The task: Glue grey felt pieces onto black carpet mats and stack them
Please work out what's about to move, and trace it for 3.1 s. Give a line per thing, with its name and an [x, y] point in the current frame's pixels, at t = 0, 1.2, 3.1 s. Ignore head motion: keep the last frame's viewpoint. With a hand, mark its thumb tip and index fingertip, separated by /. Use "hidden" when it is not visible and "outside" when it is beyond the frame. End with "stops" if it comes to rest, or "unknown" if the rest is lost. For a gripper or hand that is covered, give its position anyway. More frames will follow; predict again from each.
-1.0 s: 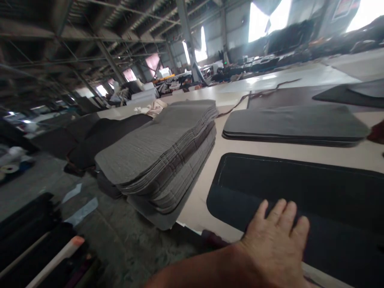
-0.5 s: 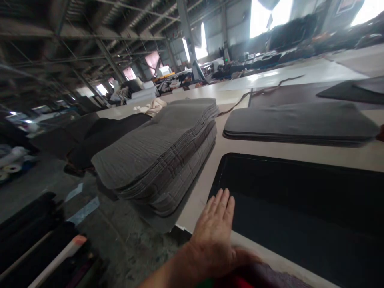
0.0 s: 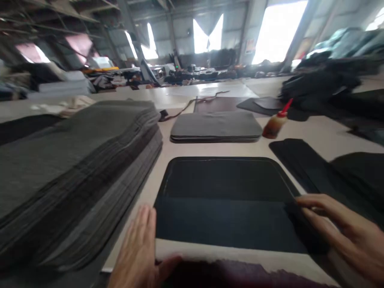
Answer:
glue bottle with red nozzle: [275, 126] [278, 117] hidden
right hand: [310, 215]/[300, 206] [266, 125]/[270, 124] unknown

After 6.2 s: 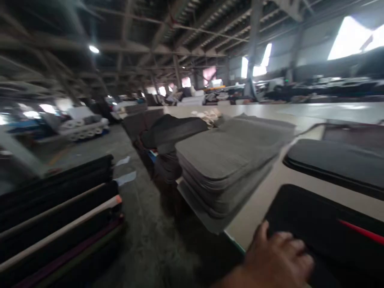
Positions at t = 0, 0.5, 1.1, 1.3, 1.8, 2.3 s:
glue bottle with red nozzle: hidden outside [340, 248] [336, 242] [333, 240] [333, 241]
left hand: outside/[320, 282] [284, 247]/[277, 220] [284, 252]/[273, 216] stops

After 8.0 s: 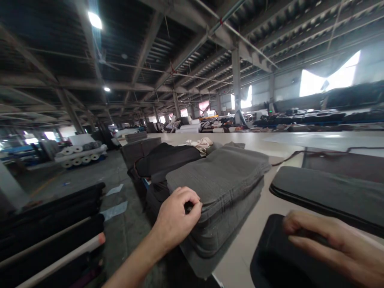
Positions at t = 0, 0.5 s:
grey felt piece: [217, 172] [215, 163]
left hand: [197, 202]/[197, 209] [189, 171]/[188, 176]

